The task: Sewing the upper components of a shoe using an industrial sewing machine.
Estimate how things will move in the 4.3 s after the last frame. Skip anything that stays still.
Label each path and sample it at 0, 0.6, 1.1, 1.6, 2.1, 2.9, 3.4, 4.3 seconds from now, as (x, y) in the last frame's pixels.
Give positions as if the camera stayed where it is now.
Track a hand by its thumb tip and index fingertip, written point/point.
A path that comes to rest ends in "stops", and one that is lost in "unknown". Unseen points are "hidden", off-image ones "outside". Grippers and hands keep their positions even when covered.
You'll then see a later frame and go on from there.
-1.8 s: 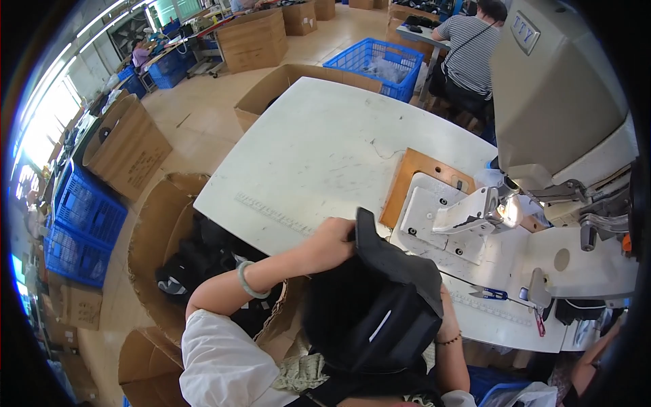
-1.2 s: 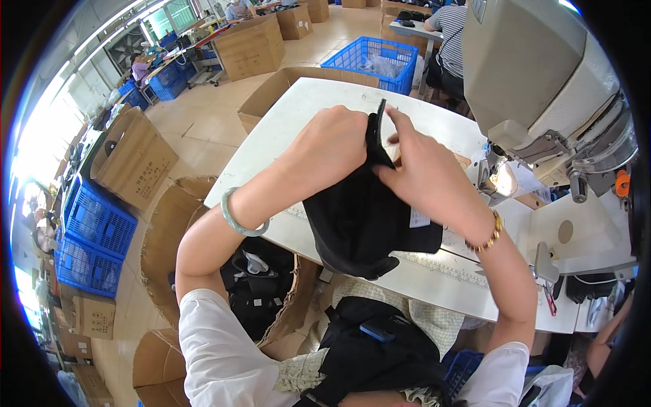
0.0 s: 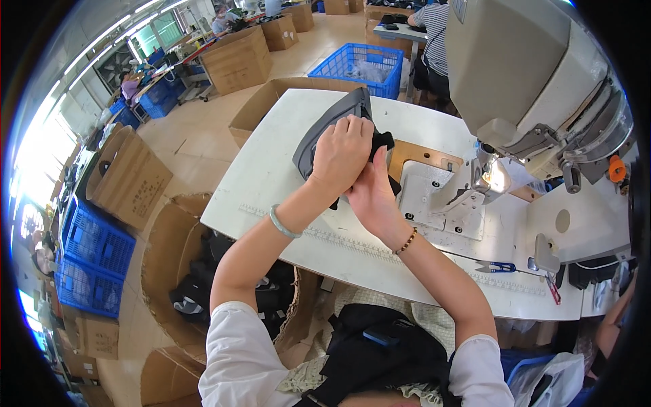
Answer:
black fabric and leather piece: (331, 130) (341, 145) (353, 157) (373, 113) (399, 124) (442, 147) (442, 154) (445, 169)
left hand: (361, 142)/(361, 129) (345, 200)/(348, 187) (329, 177)/(351, 178) (412, 111)/(410, 109) (459, 126)/(464, 130) (453, 131)/(463, 136) (462, 141)/(464, 162) (463, 175)/(461, 173)
right hand: (385, 146)/(353, 154) (373, 164)/(367, 159) (392, 174)/(383, 170) (449, 239)/(435, 231) (505, 162)/(477, 154) (509, 166)/(507, 167) (510, 170)/(512, 181) (505, 186)/(509, 190)

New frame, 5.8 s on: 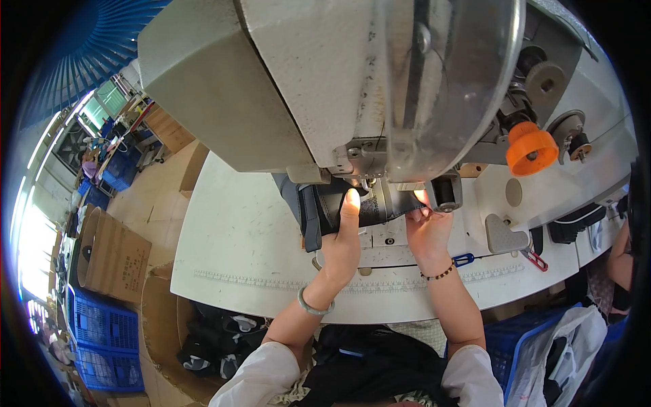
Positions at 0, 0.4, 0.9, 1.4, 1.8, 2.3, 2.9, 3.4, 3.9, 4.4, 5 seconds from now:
black fabric and leather piece: (331, 203) (331, 207) (329, 204) (329, 200) (328, 199) (322, 196) (318, 192) (317, 186) (314, 188) (315, 188) (338, 182)
left hand: (351, 198)/(350, 189) (352, 200)/(348, 190) (352, 197)/(350, 187) (350, 195)/(352, 183) (351, 203)/(354, 198) (352, 199)/(352, 185) (346, 192)/(349, 180) (346, 172)/(359, 196) (342, 171)/(357, 185) (345, 171)/(351, 169) (313, 139)/(316, 126)
right hand: (422, 190)/(430, 197) (421, 190)/(429, 193) (421, 188)/(429, 194) (420, 185)/(425, 185) (421, 182)/(423, 185) (422, 179)/(425, 189) (419, 178)/(424, 188) (419, 176)/(427, 190) (420, 173)/(425, 186) (419, 173)/(420, 184) (391, 172)/(391, 161)

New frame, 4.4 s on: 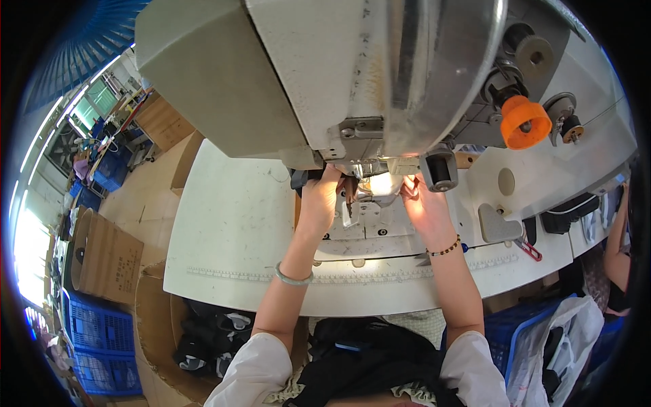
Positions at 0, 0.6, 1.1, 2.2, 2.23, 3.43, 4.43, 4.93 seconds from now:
black fabric and leather piece: (307, 178) (330, 173) (331, 163) (345, 175) (345, 176) (357, 186) (360, 186) (362, 192)
left hand: (337, 161)/(343, 159) (304, 130)/(307, 118) (291, 151)/(311, 142) (334, 148)/(342, 161) (334, 149)/(342, 159) (341, 208)/(349, 189) (341, 211)/(345, 187) (346, 208)/(350, 192)
right hand: (411, 163)/(413, 173) (383, 162)/(382, 152) (378, 157)/(378, 148) (401, 154)/(396, 146) (400, 155)/(394, 148) (407, 161)/(407, 180) (399, 157)/(405, 173) (403, 164)/(404, 181)

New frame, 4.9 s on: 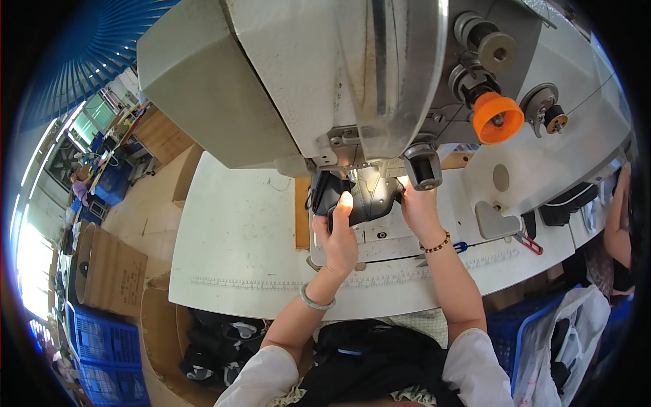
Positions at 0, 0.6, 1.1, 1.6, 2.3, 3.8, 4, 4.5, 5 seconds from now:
left hand: (343, 213)/(346, 197) (347, 209)/(343, 201) (350, 217)/(343, 197) (348, 212)/(348, 201) (343, 214)/(347, 199) (341, 221)/(346, 199) (343, 221)/(346, 195) (344, 204)/(347, 188) (342, 196)/(345, 187)

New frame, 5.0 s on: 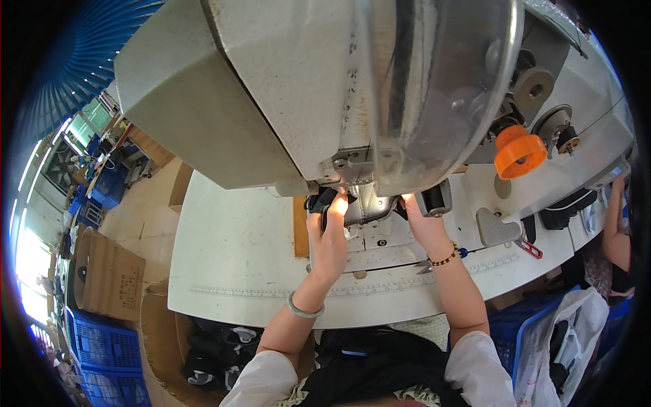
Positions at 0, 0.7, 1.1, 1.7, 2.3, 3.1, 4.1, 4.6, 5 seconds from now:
black fabric and leather piece: (353, 205) (353, 198) (354, 199) (354, 202) (352, 201) (348, 198) (345, 196) stops
left hand: (342, 207)/(345, 197) (338, 200)/(349, 199) (344, 199)/(349, 207) (339, 197)/(346, 196) (338, 198)/(345, 198) (334, 194)/(343, 198) (335, 181)/(341, 187) stops
right hand: (400, 182)/(406, 190) (396, 184)/(405, 196) (397, 183)/(404, 193) (398, 183)/(401, 188) (399, 185)/(400, 185) (400, 185)/(395, 178) (399, 184)/(401, 180) (397, 183)/(394, 173) (397, 181)/(394, 173)

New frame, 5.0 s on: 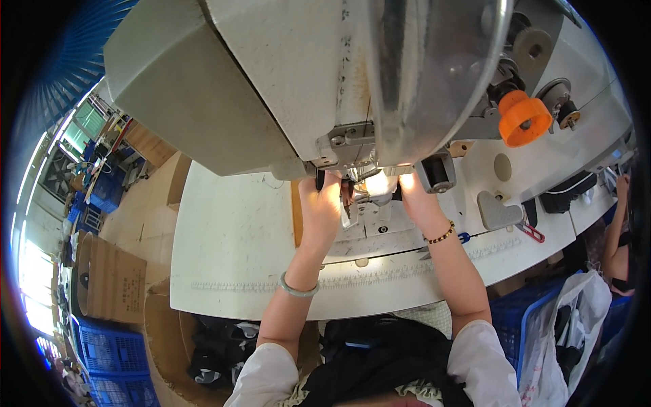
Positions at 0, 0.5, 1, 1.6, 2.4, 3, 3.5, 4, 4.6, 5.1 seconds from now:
black fabric and leather piece: (341, 181) (341, 176) (253, 199) (338, 318) (376, 314) (375, 315) (371, 314) (363, 311) stops
blue-handled thread snips: (460, 239) (460, 239) (460, 239) (460, 239) (459, 231) (424, 248) (434, 245) (420, 253) (371, 250) (359, 253)
left hand: (334, 167)/(342, 179) (329, 164)/(340, 183) (238, 214)/(231, 193) (324, 272)/(335, 222) (377, 235)/(363, 242) (378, 234)/(369, 242) (374, 233)/(359, 246) (344, 286)/(318, 267) (339, 253)/(325, 259) (340, 252)/(336, 254)
right hand: (396, 165)/(392, 157) (389, 162)/(384, 155) (348, 238)/(350, 219) (367, 278)/(375, 281) (463, 244)/(458, 229) (429, 256)/(429, 228) (426, 256)/(432, 228) (403, 256)/(404, 253) (381, 258)/(383, 245) (368, 263)/(378, 243)

